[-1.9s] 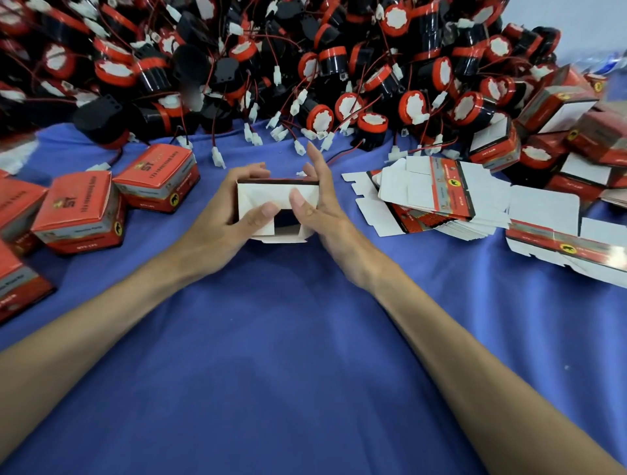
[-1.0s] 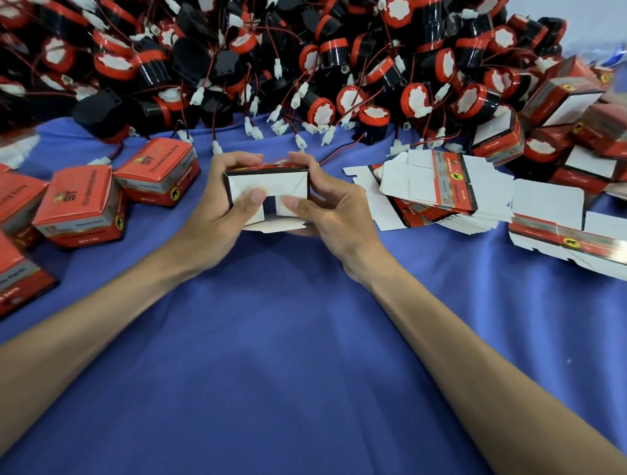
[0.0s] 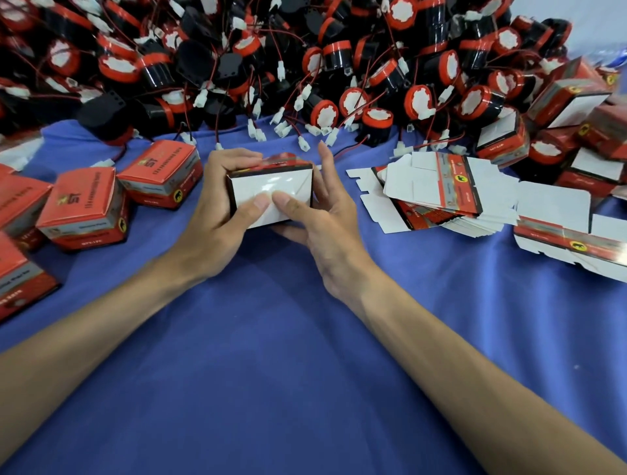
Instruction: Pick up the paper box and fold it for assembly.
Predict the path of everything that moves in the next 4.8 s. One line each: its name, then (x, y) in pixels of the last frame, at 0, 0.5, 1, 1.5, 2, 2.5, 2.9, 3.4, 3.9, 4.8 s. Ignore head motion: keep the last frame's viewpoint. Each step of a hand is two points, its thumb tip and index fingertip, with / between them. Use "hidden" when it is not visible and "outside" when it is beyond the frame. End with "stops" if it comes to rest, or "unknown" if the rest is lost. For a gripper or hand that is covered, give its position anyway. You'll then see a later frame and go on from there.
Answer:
red paper box: (271, 191) (271, 195) (258, 174) (268, 189) (283, 189) (269, 194) (269, 195) (293, 179) (286, 206) (296, 173)
black and red wired horn: (376, 125) (376, 125) (376, 125) (376, 125) (376, 125) (376, 125) (376, 125) (376, 125) (376, 125) (354, 169)
left hand: (265, 192)/(258, 163) (261, 198)/(256, 168) (254, 180)/(241, 157) (260, 190)/(244, 166) (284, 204)/(273, 157) (241, 166)/(259, 185) (241, 167)/(268, 170) (266, 188)/(245, 138) (267, 188)/(263, 182) (294, 210)/(268, 132)
right hand: (277, 196)/(311, 143) (274, 199)/(288, 147) (274, 197)/(321, 152) (262, 210)/(314, 161) (279, 197)/(310, 154) (258, 217)/(286, 149) (256, 218)/(276, 153) (283, 237)/(243, 158) (325, 183)/(299, 161) (392, 156)/(362, 154)

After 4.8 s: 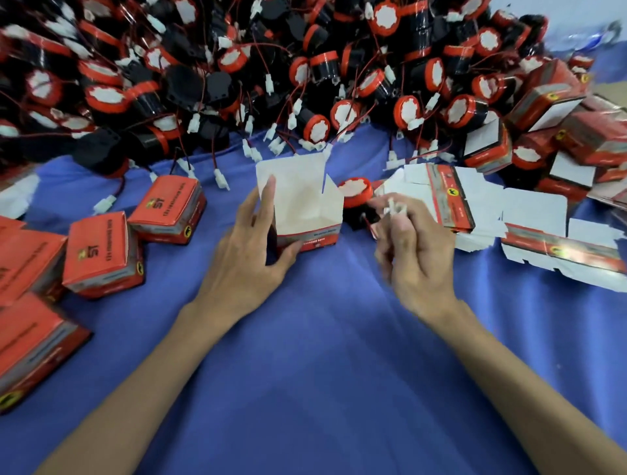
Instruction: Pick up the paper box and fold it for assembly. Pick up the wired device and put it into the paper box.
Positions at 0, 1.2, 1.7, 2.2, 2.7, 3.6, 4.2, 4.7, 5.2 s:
red paper box: (304, 211) (284, 220) (284, 220) (284, 220) (284, 220) (284, 220) (299, 234) (298, 235) (297, 227)
black and red wired horn: (357, 201) (313, 262) (326, 268) (320, 262) (307, 256) (315, 258) (319, 217) (305, 222) (297, 218)
left hand: (303, 242)/(273, 173) (332, 282)/(316, 245) (334, 307)/(319, 251) (326, 293)/(315, 231) (320, 283)/(299, 225) (258, 257)/(272, 214) (313, 256)/(278, 203) (313, 264)/(278, 211) (307, 258)/(278, 208)
right hand: (396, 202)/(368, 200) (381, 211)/(358, 202) (331, 245)/(316, 233) (348, 262)/(326, 209) (316, 290)/(310, 213) (316, 289)/(315, 215) (311, 248)/(308, 180) (303, 243)/(287, 197) (310, 230)/(286, 193)

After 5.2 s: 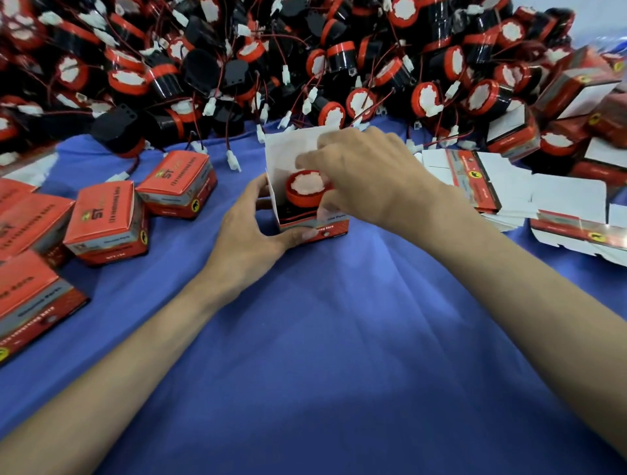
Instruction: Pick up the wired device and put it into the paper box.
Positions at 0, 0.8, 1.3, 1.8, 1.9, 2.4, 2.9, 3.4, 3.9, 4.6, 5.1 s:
red paper box: (307, 201) (311, 204) (310, 205) (307, 201) (306, 202) (311, 207) (310, 214) (286, 215) (281, 219) (289, 218) (279, 214)
black and red wired horn: (308, 191) (312, 204) (311, 206) (308, 202) (306, 202) (312, 207) hidden hidden hidden hidden hidden
left hand: (316, 231)/(288, 177) (322, 232)/(290, 179) (322, 231)/(290, 178) (322, 228)/(289, 174) (322, 226)/(289, 170) (317, 232)/(287, 173) (295, 203)/(312, 193) (263, 202)/(235, 145) (252, 169)/(277, 178) (275, 198)/(282, 176) (270, 210)/(272, 179)
right hand: (320, 201)/(297, 163) (344, 189)/(328, 206) (338, 194)/(340, 209) (328, 203)/(335, 219) (327, 206)/(331, 225) (359, 202)/(346, 183) (329, 213)/(315, 200) (314, 165)/(319, 132) (299, 178)/(291, 177) (302, 190)/(292, 169) (291, 204)/(283, 181)

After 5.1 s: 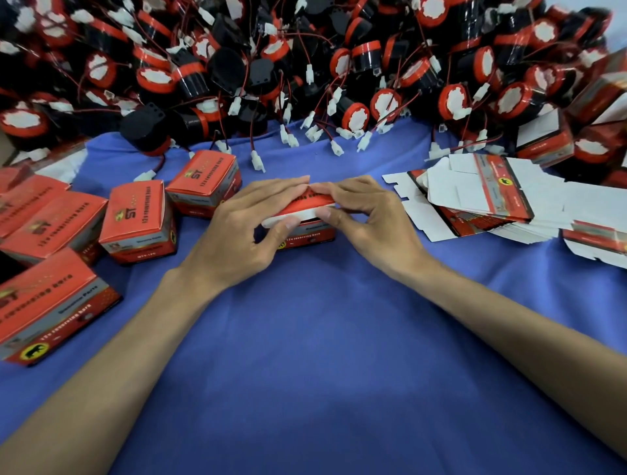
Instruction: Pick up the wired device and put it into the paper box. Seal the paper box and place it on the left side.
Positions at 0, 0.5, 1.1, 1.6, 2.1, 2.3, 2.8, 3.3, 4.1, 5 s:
red paper box: (306, 215) (302, 209) (302, 207) (304, 209) (308, 209) (307, 212) (298, 218) (300, 216) (256, 229) (169, 225)
red paper box: (204, 183) (204, 183) (204, 183) (204, 183) (204, 183) (204, 183) (204, 183) (204, 183) (204, 183) (215, 178)
red paper box: (138, 220) (138, 220) (138, 220) (138, 220) (138, 220) (138, 220) (138, 220) (138, 220) (138, 220) (139, 185)
red paper box: (57, 228) (57, 228) (57, 228) (57, 228) (57, 228) (57, 228) (57, 228) (57, 228) (57, 228) (70, 215)
red paper box: (27, 200) (27, 200) (27, 200) (27, 200) (27, 200) (27, 200) (27, 200) (27, 200) (27, 200) (12, 208)
left hand: (299, 212)/(301, 181) (304, 216)/(306, 187) (302, 215)/(307, 190) (302, 218)/(308, 188) (303, 215)/(312, 189) (304, 216)/(316, 192) (305, 221)/(307, 186) (304, 219)/(311, 188) (268, 234)/(270, 205) (265, 267)/(264, 235)
right hand: (319, 207)/(312, 183) (322, 207)/(324, 184) (322, 209)/(320, 190) (322, 209)/(322, 192) (325, 207)/(324, 193) (328, 209)/(327, 194) (321, 209)/(318, 191) (321, 210)/(319, 195) (330, 213)/(321, 195) (428, 192)/(445, 190)

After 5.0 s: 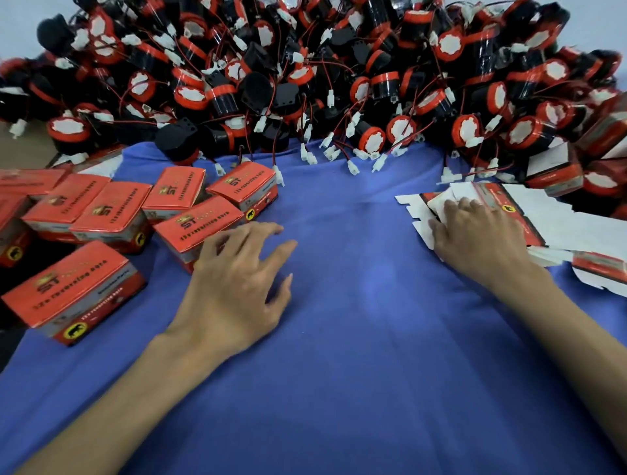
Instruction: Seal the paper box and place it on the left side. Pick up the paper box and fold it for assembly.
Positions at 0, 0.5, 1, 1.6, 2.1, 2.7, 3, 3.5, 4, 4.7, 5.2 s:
red paper box: (199, 230) (189, 209) stops
red and white folding paper box: (502, 211) (419, 171) (289, 212) (304, 229) (297, 233) (294, 224) (297, 244) (291, 241) (293, 246) (284, 241) (283, 241)
red paper box: (175, 193) (175, 169) stops
left hand: (281, 276)/(281, 246) (266, 232)/(266, 218) (260, 221)/(274, 206) (284, 235)/(261, 240) (288, 236)/(257, 196) (317, 262)/(268, 183) (339, 302)/(309, 199) (309, 271)/(284, 199) (300, 254)/(279, 210) (285, 240)/(277, 214) (266, 230)/(276, 211)
right hand: (438, 214)/(455, 213) (453, 178)/(432, 155) (328, 201)/(332, 173) (336, 201)/(342, 192) (337, 197)/(338, 192) (324, 214)/(331, 175) (323, 219)/(319, 181) (315, 237)/(305, 216) (314, 244)/(301, 212) (314, 248)/(285, 210) (298, 240)/(293, 201)

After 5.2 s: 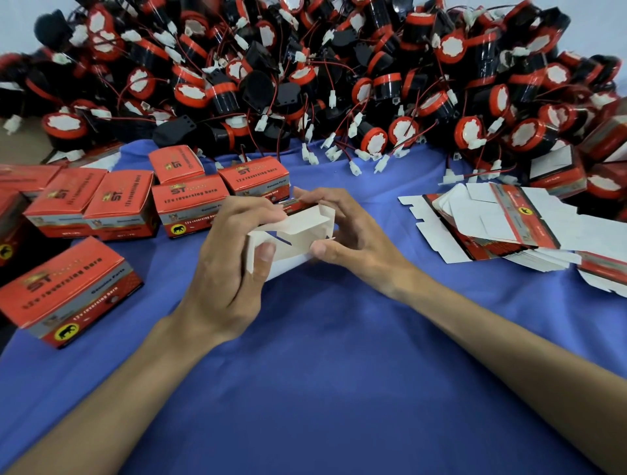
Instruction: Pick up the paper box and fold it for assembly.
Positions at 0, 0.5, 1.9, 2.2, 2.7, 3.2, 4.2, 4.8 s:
red and white folding paper box: (289, 238) (285, 244) (287, 235) (284, 235) (273, 243) (280, 251) (290, 247) (287, 239)
left hand: (270, 228)/(280, 208) (254, 221)/(267, 200) (301, 240)/(286, 192) (298, 254)/(272, 194) (255, 244)/(264, 201) (272, 248)/(286, 212) (272, 253)/(285, 205) (281, 234)/(275, 198)
right hand: (303, 239)/(297, 199) (320, 221)/(292, 209) (311, 232)/(305, 182) (307, 232)/(294, 182) (328, 218)/(299, 192) (298, 249)/(289, 185) (312, 240)/(292, 193) (304, 228)/(288, 189)

